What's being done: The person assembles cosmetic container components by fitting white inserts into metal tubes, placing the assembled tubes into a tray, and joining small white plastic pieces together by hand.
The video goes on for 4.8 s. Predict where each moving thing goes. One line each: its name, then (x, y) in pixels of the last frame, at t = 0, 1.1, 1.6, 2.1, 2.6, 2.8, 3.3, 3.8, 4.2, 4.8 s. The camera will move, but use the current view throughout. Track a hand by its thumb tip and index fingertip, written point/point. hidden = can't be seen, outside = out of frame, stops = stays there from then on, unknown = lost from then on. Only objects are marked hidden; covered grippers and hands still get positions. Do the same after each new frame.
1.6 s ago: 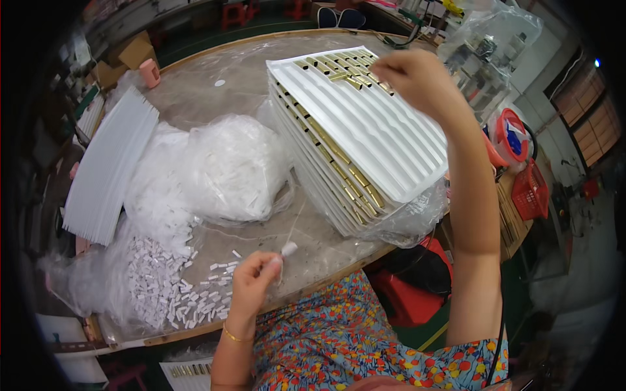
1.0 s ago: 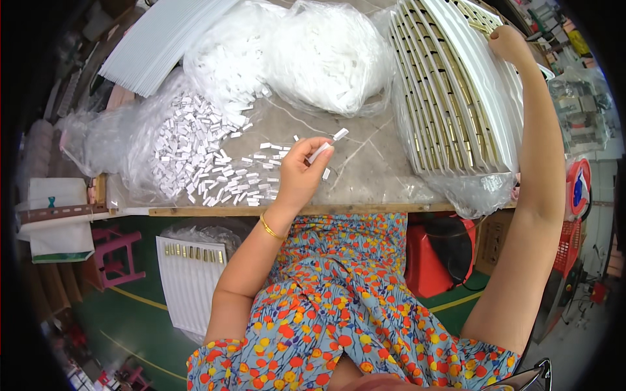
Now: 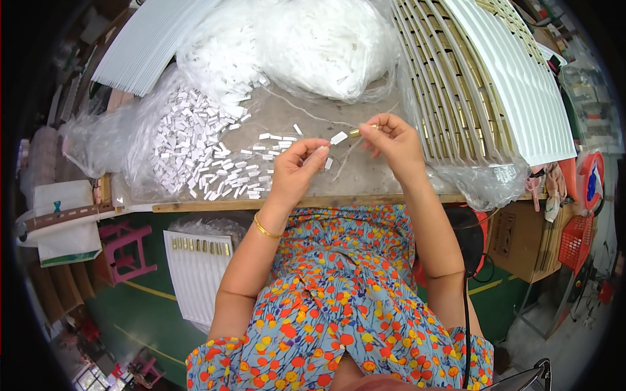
gold metal tube: (363, 131) (363, 140) (364, 142) (361, 147) (359, 148) (360, 149) (364, 159) (369, 164) (368, 164) (357, 171)
white plastic insert assembly: (328, 146) (326, 159) (328, 159) (327, 159) (327, 161) (331, 163) (331, 169) (338, 172) stops
left hand: (323, 152)/(327, 144) (334, 160)/(336, 153) (340, 159)/(340, 154) (342, 157)/(340, 155) (341, 157)/(340, 157) (344, 159)/(342, 157) (343, 169)/(341, 166) (345, 174)/(343, 169) (347, 171)/(345, 168) (348, 182)/(346, 168)
right hand: (363, 129)/(365, 125) (364, 135)/(366, 131) (367, 136)/(368, 132) (364, 139)/(367, 135) (365, 142)/(367, 138) (365, 143)/(368, 138) (371, 160)/(368, 153) (374, 167)/(372, 159) (374, 165)/(372, 159) (364, 172)/(361, 165)

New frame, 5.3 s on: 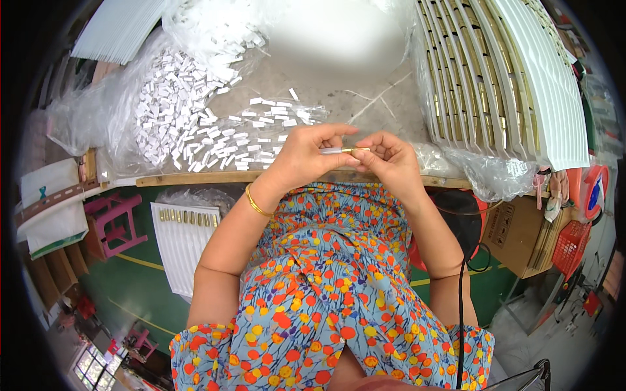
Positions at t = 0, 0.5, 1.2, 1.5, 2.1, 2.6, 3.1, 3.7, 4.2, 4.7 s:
gold metal tube: (355, 150) (362, 140) (343, 143) (344, 168) (353, 170) (357, 169) (337, 157) (161, 232) (156, 212) (156, 212)
white plastic insert assembly: (332, 151) (337, 141) (325, 126) (338, 144) (347, 146) (349, 146) (322, 140) (167, 236) hidden hidden
left hand: (349, 162)/(353, 134) (329, 142)/(330, 136) (316, 117)/(323, 111) (332, 130)/(342, 129) (340, 131)/(348, 131) (341, 133)/(348, 132) (311, 126)/(318, 122) (165, 240)/(166, 240) (162, 226)/(165, 227) (150, 221)/(146, 225)
right hand: (360, 152)/(358, 145) (368, 143)/(366, 134) (350, 151)/(349, 138) (346, 132)/(341, 122) (353, 130)/(354, 131) (356, 127)/(354, 128) (365, 130)/(368, 107) (376, 118)/(371, 112) (355, 126)/(352, 123) (328, 87)/(326, 83)

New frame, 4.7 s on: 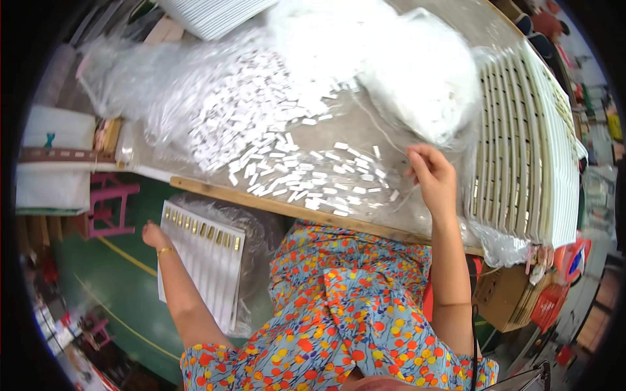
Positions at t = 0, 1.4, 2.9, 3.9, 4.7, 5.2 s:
thin plastic strip with white tab: hidden (348, 152) (387, 176) (388, 195) (403, 187) (398, 181)
left hand: (154, 219)/(148, 221) (350, 151)/(350, 145) (391, 171)/(391, 170) (391, 176)/(394, 180) (398, 181)/(400, 178) (394, 174)/(392, 170)
right hand: (410, 156)/(407, 151) (390, 173)/(390, 169) (407, 169)/(405, 162) (418, 200)/(418, 192) (413, 176)/(411, 171) (411, 179)/(413, 175)

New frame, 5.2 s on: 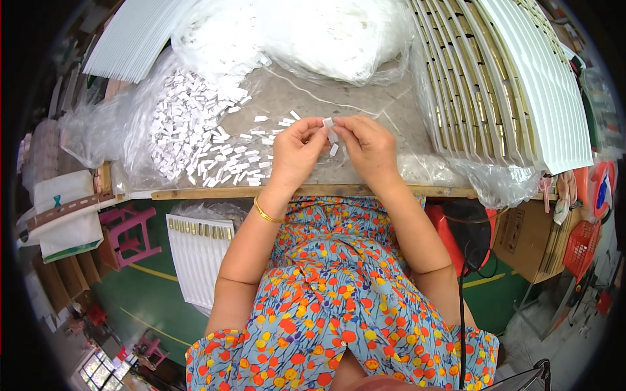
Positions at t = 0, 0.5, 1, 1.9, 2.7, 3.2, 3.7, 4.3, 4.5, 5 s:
thin plastic strip with white tab: (331, 134) (337, 140) (333, 149) (338, 147) (327, 144) (323, 142) (325, 133) (303, 128) stops
left hand: (325, 129)/(326, 125) (330, 136)/(331, 128) (329, 131)/(331, 132) (327, 136)/(333, 135) (318, 126)/(322, 127) (316, 125)/(320, 126) (323, 131)/(322, 123) (299, 125)/(299, 119) (299, 124)/(300, 119) (304, 125)/(304, 117)
right hand: (341, 128)/(341, 122) (343, 129)/(343, 123) (336, 135)/(338, 130) (345, 137)/(342, 130) (337, 152)/(336, 142) (329, 155)/(331, 154) (331, 148)/(337, 144) (363, 58)/(361, 55) (354, 53)/(352, 54) (326, 118)/(324, 116)

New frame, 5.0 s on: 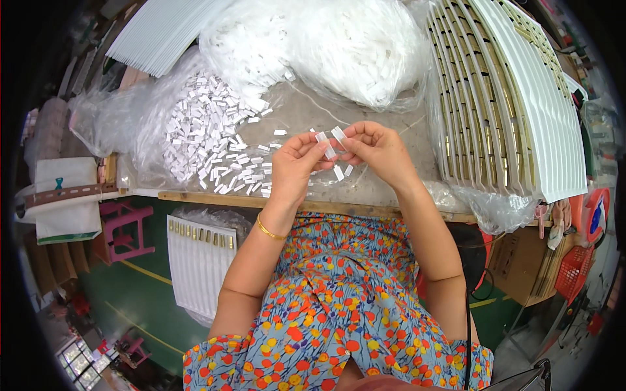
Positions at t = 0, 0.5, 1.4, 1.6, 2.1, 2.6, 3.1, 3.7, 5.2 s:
thin plastic strip with white tab: (327, 147) (328, 148) (334, 149) (335, 151) (338, 145) (343, 157) (347, 168) (341, 160) (367, 137)
translucent white plastic sleeve: (340, 137) (342, 144) (353, 153) (354, 152) (344, 147) (346, 146) (337, 151) (348, 167) (351, 148)
left hand: (324, 143)/(324, 136) (324, 142)/(325, 137) (330, 143)/(332, 140) (333, 146)/(333, 142) (339, 151)/(339, 142) (340, 157)/(344, 141) (331, 143)/(333, 141) (339, 164)/(344, 153) (356, 151)/(360, 147)
right hand: (346, 139)/(344, 137) (348, 144)/(342, 140) (359, 162)/(360, 150) (361, 160)/(361, 147) (353, 162)/(354, 147) (354, 158)/(354, 144) (359, 162)/(362, 150) (354, 178)/(357, 175) (549, 76)/(551, 80)

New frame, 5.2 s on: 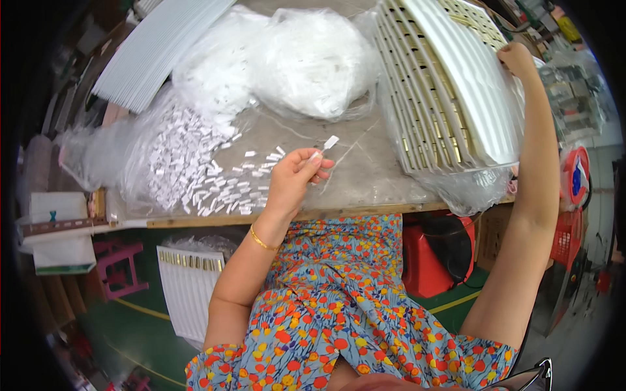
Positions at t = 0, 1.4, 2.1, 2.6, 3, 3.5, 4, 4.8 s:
thin plastic strip with white tab: (327, 146) (321, 158) (317, 166) (319, 173) (320, 178) (322, 178) (325, 190) (329, 189)
translucent white plastic sleeve: (313, 158) (308, 166) (297, 176) (298, 182) (302, 184) (301, 184) (311, 193) (309, 192)
gold metal tube: hidden (391, 152) (333, 157) (336, 164) (338, 172) (340, 173) (343, 184) (348, 185)
left hand: (318, 160)/(322, 156) (312, 165)/(317, 159) (313, 172)/(314, 167) (314, 179)/(313, 173) (316, 185)/(314, 178) (317, 185)/(317, 179) (320, 194)/(318, 191) (323, 192)/(324, 189)
right hand: (497, 54)/(500, 58) (405, 157)/(401, 137) (340, 155)/(337, 148) (341, 166)/(338, 158) (343, 172)/(339, 164) (343, 173)/(341, 167) (348, 186)/(346, 178) (351, 187)/(349, 180)

